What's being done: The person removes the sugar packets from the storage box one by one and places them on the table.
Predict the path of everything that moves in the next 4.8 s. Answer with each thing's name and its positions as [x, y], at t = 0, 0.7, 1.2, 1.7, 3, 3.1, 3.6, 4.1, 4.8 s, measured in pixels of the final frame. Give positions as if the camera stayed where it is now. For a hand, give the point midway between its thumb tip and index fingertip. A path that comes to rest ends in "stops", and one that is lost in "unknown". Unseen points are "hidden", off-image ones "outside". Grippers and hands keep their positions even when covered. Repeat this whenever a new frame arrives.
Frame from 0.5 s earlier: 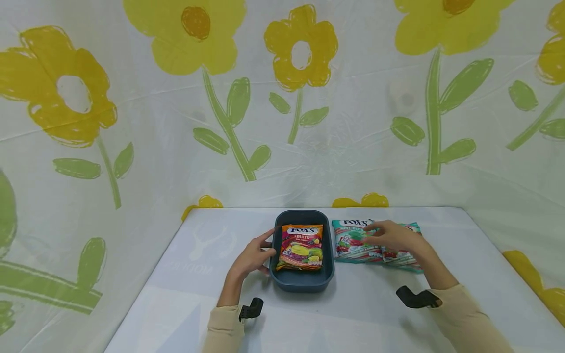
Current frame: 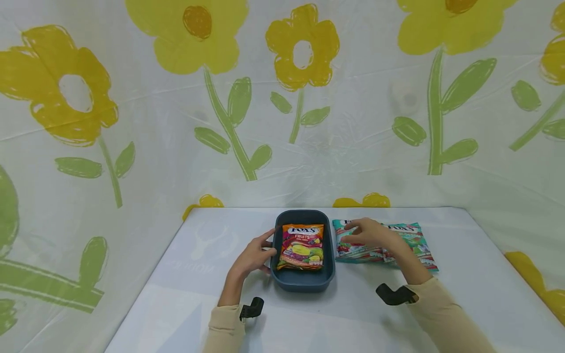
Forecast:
right hand: [342, 238] [314, 232] [301, 238] [299, 240] [300, 242] [300, 241] [299, 241] [298, 232] [296, 229]

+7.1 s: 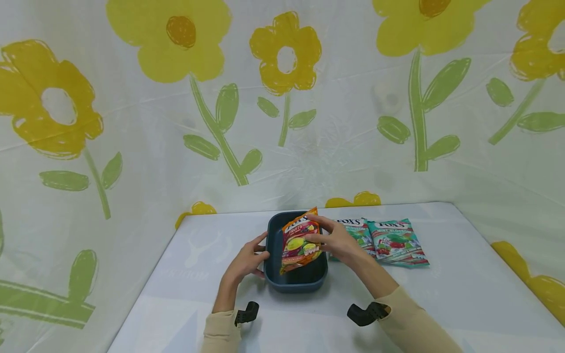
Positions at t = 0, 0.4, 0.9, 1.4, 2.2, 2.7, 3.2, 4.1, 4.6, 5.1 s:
orange Fox's Fruits candy bag: [301, 242] [312, 244] [328, 247] [345, 250] [358, 268] [356, 280] [356, 284] [358, 285] stops
right hand: [305, 225] [317, 228] [335, 232] [354, 234] [368, 251] [365, 263] [364, 266] [364, 274] [370, 280] [369, 274]

